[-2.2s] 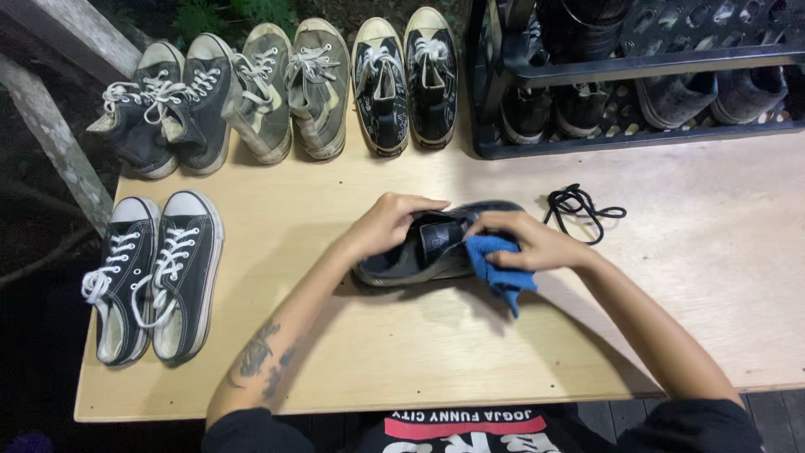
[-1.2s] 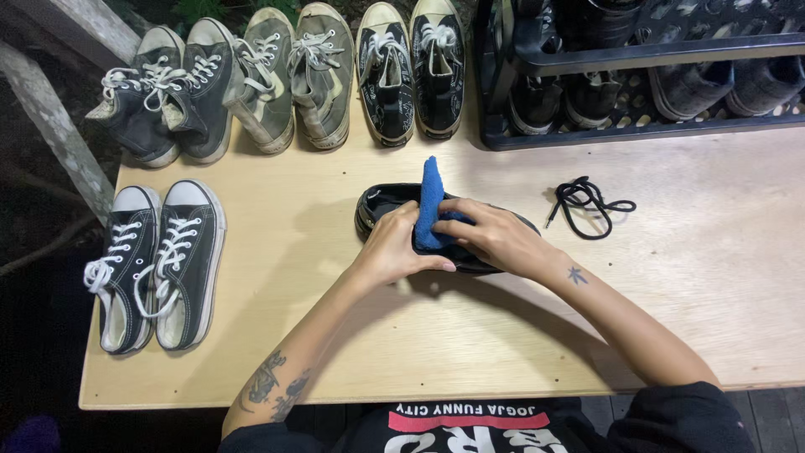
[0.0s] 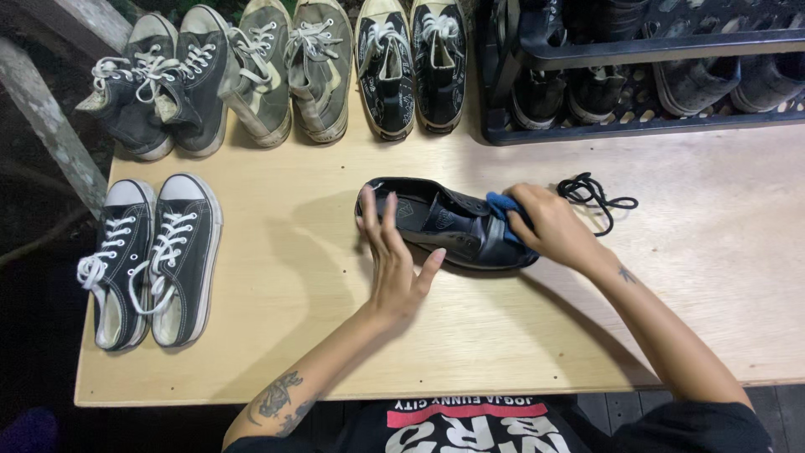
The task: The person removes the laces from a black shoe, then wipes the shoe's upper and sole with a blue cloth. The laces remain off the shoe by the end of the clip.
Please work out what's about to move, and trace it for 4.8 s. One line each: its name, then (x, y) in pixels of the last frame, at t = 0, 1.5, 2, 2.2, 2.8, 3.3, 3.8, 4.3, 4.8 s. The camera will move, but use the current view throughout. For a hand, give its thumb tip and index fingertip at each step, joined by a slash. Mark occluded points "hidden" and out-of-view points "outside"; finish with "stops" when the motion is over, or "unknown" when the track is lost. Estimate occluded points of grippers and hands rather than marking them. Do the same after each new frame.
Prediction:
black leather shoe: (447, 224) (438, 243) (440, 242) (441, 243) (428, 243) (419, 217) (419, 195) (424, 181) (422, 181)
blue cloth: (504, 211) (476, 158) (472, 217) (461, 161) (492, 164) (501, 201) (511, 192) (510, 159) (462, 170)
left hand: (444, 251)/(388, 192) (453, 250)/(421, 190) (453, 251)/(420, 191) (453, 249)/(420, 190) (432, 251)/(439, 186) (418, 259)/(400, 171) (424, 216)/(400, 168) (431, 197)/(398, 170) (430, 187)/(405, 163)
right hand: (509, 211)/(508, 199) (478, 157)/(479, 143) (478, 246)/(463, 203) (474, 187)/(455, 158) (497, 154)/(480, 153) (508, 191)/(491, 184) (512, 198)/(514, 169) (512, 147)/(508, 131) (452, 210)/(441, 172)

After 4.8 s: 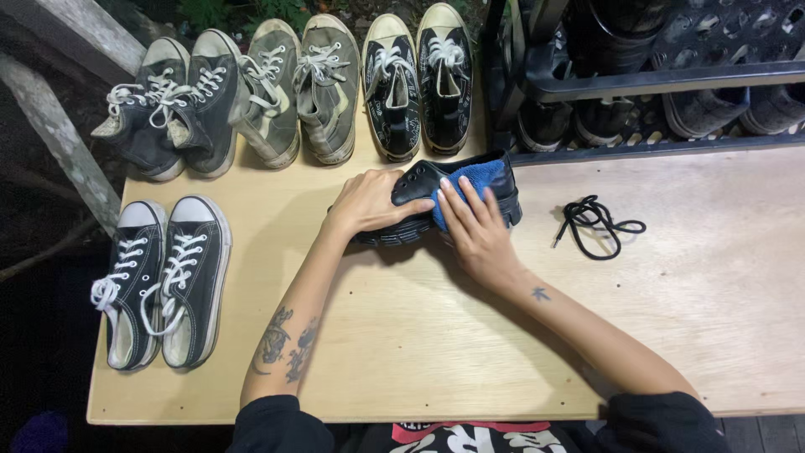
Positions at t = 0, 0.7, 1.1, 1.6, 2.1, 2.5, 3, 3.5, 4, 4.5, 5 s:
black leather shoe: (425, 200) (427, 198) (425, 202) (431, 235) (467, 255) (467, 255) (474, 254) (472, 262) stops
blue cloth: (465, 189) (447, 200) (514, 193) (504, 214) (519, 288) (486, 221) (455, 166) (437, 183) (473, 171) (507, 251) (470, 176)
left hand: (434, 207)/(408, 181) (426, 183)/(412, 174) (438, 233)/(401, 180) (428, 257)/(422, 201) (439, 259)/(445, 167) (462, 221)/(440, 182) (472, 234)/(433, 194) (473, 236)/(421, 198) (487, 237)/(428, 197) stops
right hand: (456, 228)/(444, 192) (445, 239)/(425, 201) (520, 188)/(512, 170) (502, 199)/(482, 194) (526, 265)/(517, 253) (481, 235)/(478, 213) (463, 167)/(455, 150) (438, 184)/(435, 176) (475, 171)/(470, 156) (501, 257)/(492, 235) (475, 187)/(468, 168)

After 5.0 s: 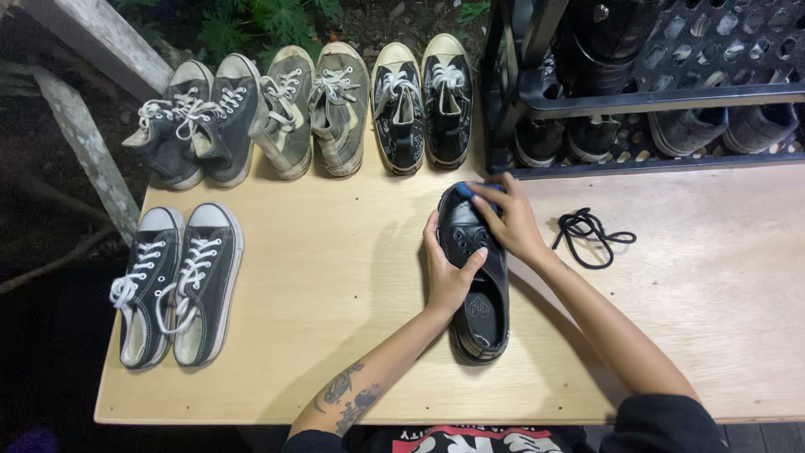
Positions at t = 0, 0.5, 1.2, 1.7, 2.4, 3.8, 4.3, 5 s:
blue cloth: (472, 191) (476, 182) (519, 260) (502, 268) (498, 266) (474, 186) (459, 186) (451, 183)
left hand: (485, 251)/(436, 211) (486, 251)/(439, 211) (490, 251)/(439, 211) (469, 246)/(436, 211) (462, 247)/(437, 211) (449, 246)/(438, 211) (477, 247)/(436, 209) (480, 249)/(436, 212)
right hand: (477, 201)/(470, 183) (475, 190)/(468, 178) (514, 262)/(511, 233) (503, 284)/(491, 262) (498, 278)/(487, 258) (481, 190)/(472, 176) (466, 191)/(457, 180) (455, 182)/(454, 174)

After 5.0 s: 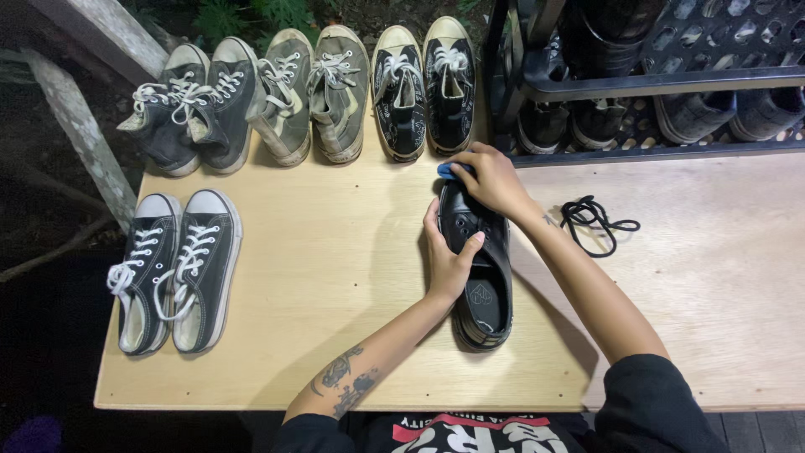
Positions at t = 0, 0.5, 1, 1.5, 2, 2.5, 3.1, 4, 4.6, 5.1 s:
blue cloth: (452, 171) (516, 250) (484, 182) (444, 194) (462, 179) (455, 277) (435, 203) (461, 183) (474, 305) (465, 241)
left hand: (482, 235)/(437, 200) (473, 233)/(436, 198) (473, 231)/(437, 197) (441, 198)/(439, 167) (471, 176)/(466, 167) (464, 261)/(456, 261) (442, 187)/(436, 187) (470, 169)/(464, 164) (486, 295)/(479, 287) (471, 226)/(463, 223)
right hand: (456, 169)/(454, 162) (514, 239)/(515, 231) (489, 193)/(476, 174) (458, 240)/(456, 200) (473, 217)/(489, 172) (484, 207)/(490, 172) stops

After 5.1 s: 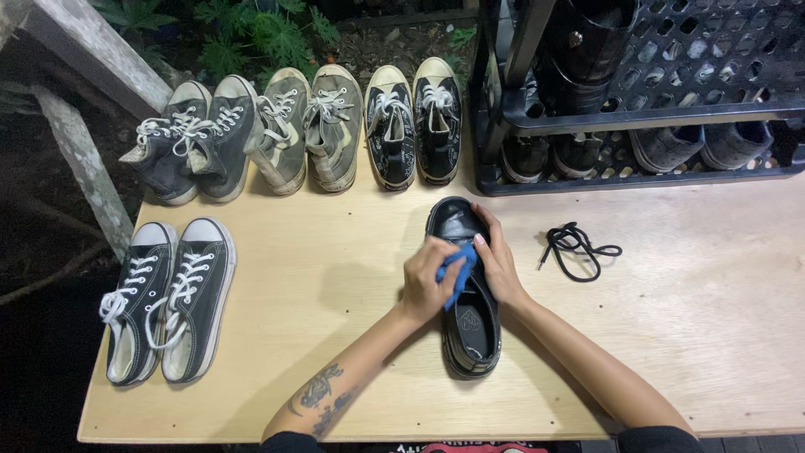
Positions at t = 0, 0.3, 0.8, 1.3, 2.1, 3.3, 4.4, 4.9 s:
blue cloth: (458, 268) (439, 252) (455, 306) (434, 213) (446, 230) (486, 246) (499, 353) (485, 222)
left hand: (464, 253)/(456, 250) (440, 236)/(436, 234) (458, 294)/(450, 292) (439, 196)/(433, 193) (453, 215)/(446, 208) (449, 234)/(435, 198) stops
right hand: (477, 236)/(478, 205) (476, 237)/(478, 205) (476, 235)/(478, 204) (476, 236)/(480, 204) (475, 236)/(479, 205) (493, 259)/(485, 235) (500, 355)/(497, 332) (492, 221)/(480, 203)

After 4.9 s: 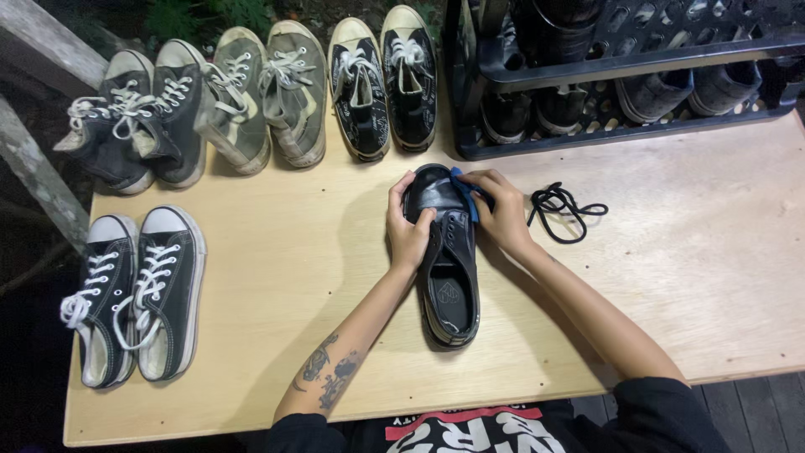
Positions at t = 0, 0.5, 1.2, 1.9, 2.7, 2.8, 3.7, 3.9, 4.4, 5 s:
blue cloth: (467, 193) (471, 230) (487, 237) (456, 163) (458, 190) (472, 210) (466, 219) (484, 290) (471, 230) (490, 302)
left hand: (431, 210)/(412, 175) (431, 211)/(411, 176) (436, 211)/(410, 175) (437, 210)/(393, 172) (437, 210)/(390, 173) (436, 211)/(389, 174) (434, 209)/(402, 174) stops
right hand: (475, 191)/(460, 173) (486, 244)/(467, 222) (483, 229)/(482, 213) (432, 172)/(416, 162) (461, 181)/(455, 167) (474, 203)/(468, 186) (472, 220)/(460, 201) (490, 293)/(480, 273) (479, 234)/(468, 219) (494, 308)/(486, 290)

